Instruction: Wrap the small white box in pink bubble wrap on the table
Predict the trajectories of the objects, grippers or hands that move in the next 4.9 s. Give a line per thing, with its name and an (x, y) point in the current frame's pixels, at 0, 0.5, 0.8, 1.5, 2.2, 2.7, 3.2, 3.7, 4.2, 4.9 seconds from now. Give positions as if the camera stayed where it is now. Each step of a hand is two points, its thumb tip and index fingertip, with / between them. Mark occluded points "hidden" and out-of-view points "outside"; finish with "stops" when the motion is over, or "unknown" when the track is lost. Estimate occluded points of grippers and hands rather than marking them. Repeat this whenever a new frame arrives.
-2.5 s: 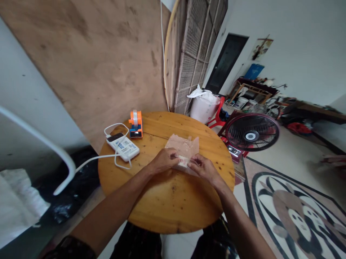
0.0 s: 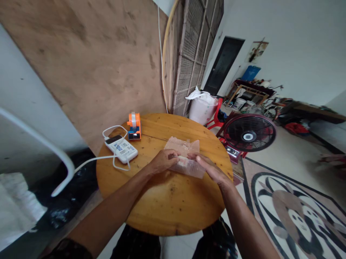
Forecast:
pink bubble wrap: (184, 155) (183, 156) (183, 156) (179, 152) (177, 154) (175, 157) (177, 155) (183, 155) (185, 154) (187, 161)
left hand: (179, 159)/(177, 161) (179, 158)/(178, 159) (179, 160)/(178, 160) (179, 160)/(178, 160) (175, 158)/(177, 157) (163, 164)/(153, 157) (172, 155)/(170, 158) (181, 159)/(181, 161) (181, 167)/(183, 172) (182, 167)/(183, 169)
right hand: (195, 158)/(188, 155) (189, 161)/(190, 158) (190, 162)/(192, 161) (189, 163)/(185, 163) (184, 167)/(181, 164) (184, 167)/(185, 168) (184, 167)/(184, 167) (184, 167)/(184, 168) (185, 168)/(185, 167) (195, 158)/(193, 158)

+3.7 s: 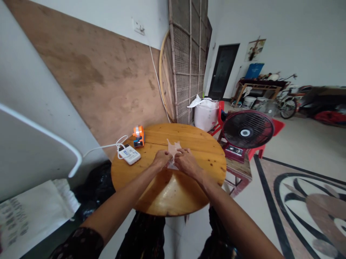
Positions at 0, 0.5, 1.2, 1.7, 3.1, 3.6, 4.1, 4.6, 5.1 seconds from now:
pink bubble wrap: (174, 153) (174, 151) (177, 157) (180, 155) (179, 155) (175, 153) (172, 151) (171, 151) (174, 149)
left hand: (172, 157)/(172, 158) (171, 162)/(173, 166) (172, 162)/(174, 164) (173, 163)/(173, 164) (173, 166)/(178, 166) (172, 163)/(181, 156) (171, 163)/(178, 149) (167, 158)/(174, 151) (173, 155)/(176, 152)
right hand: (175, 163)/(176, 164) (175, 163)/(176, 163) (183, 154)/(183, 155) (188, 154)/(188, 157) (186, 166)/(187, 167) (180, 158)/(180, 161) (176, 160)/(173, 164) (173, 162)/(172, 165) (175, 163)/(173, 162)

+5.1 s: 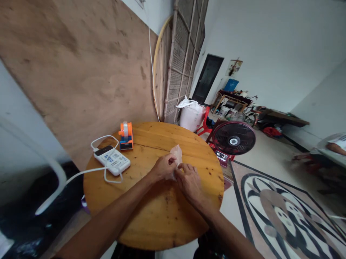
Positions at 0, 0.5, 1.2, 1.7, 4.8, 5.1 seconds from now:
pink bubble wrap: (176, 157) (177, 157) (176, 157) (176, 160) (171, 166) (171, 165)
left hand: (174, 164)/(178, 161) (174, 162)/(175, 156) (174, 163)/(178, 166) (174, 162)/(177, 166) (168, 171)/(173, 164) (173, 175)/(174, 169)

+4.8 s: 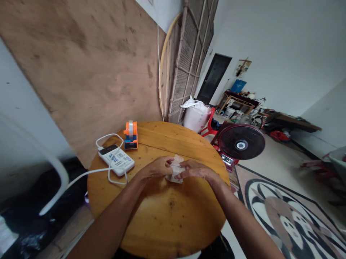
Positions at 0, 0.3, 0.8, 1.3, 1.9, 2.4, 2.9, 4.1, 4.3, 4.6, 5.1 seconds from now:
small white box: (177, 170) (177, 170) (178, 171) (178, 172) (178, 171) (180, 172) (183, 171) (182, 175) (182, 175) (181, 176) (180, 176)
pink bubble wrap: (176, 169) (177, 168) (177, 169) (178, 170) (177, 170) (179, 171) (182, 171) (181, 174) (182, 175) (181, 176) (179, 176)
left hand: (173, 175)/(179, 167) (179, 179)/(179, 173) (177, 179)/(179, 173) (179, 181)/(182, 174) (180, 180)/(181, 171) (177, 179)/(176, 160) (183, 179)/(184, 168) (182, 180)/(186, 169) (181, 180)/(187, 170) (182, 178)/(185, 172) (182, 174)/(184, 170)
right hand: (179, 178)/(178, 175) (179, 179)/(177, 175) (182, 165)/(188, 170) (180, 164)/(182, 165) (182, 167)/(185, 169) (183, 181)/(186, 172) (185, 179)/(184, 165) (189, 167)/(187, 165) (188, 165)/(184, 168) (185, 170)/(180, 173) (184, 175)/(179, 173)

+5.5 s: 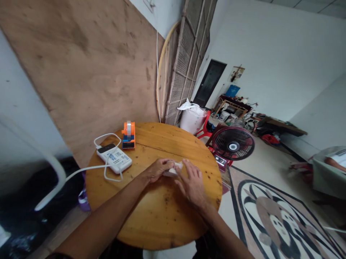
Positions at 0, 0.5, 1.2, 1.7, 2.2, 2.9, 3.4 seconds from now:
small white box: (175, 169) (176, 168) (181, 165) (179, 168) stops
left hand: (176, 163)/(177, 162) (176, 164)/(178, 161) (174, 165)/(173, 154) (175, 172)/(176, 155) (176, 166)/(175, 157) (171, 160)/(169, 153) (166, 165)/(169, 159)
right hand: (178, 180)/(177, 167) (177, 175)/(183, 158) (180, 172)/(186, 158) (180, 175)/(184, 160) (179, 176)/(183, 162) (186, 171)/(189, 159) (195, 167)/(192, 162)

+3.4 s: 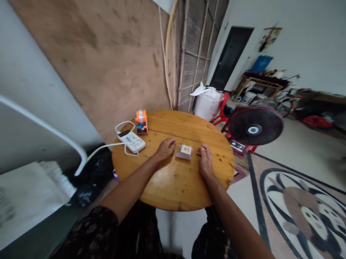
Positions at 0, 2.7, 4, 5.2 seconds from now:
smartphone in red case: hidden hidden (162, 215) (171, 222)
right hand: (203, 149)/(201, 145) (197, 150)/(200, 145) (175, 234)/(175, 211) (186, 233)/(174, 227)

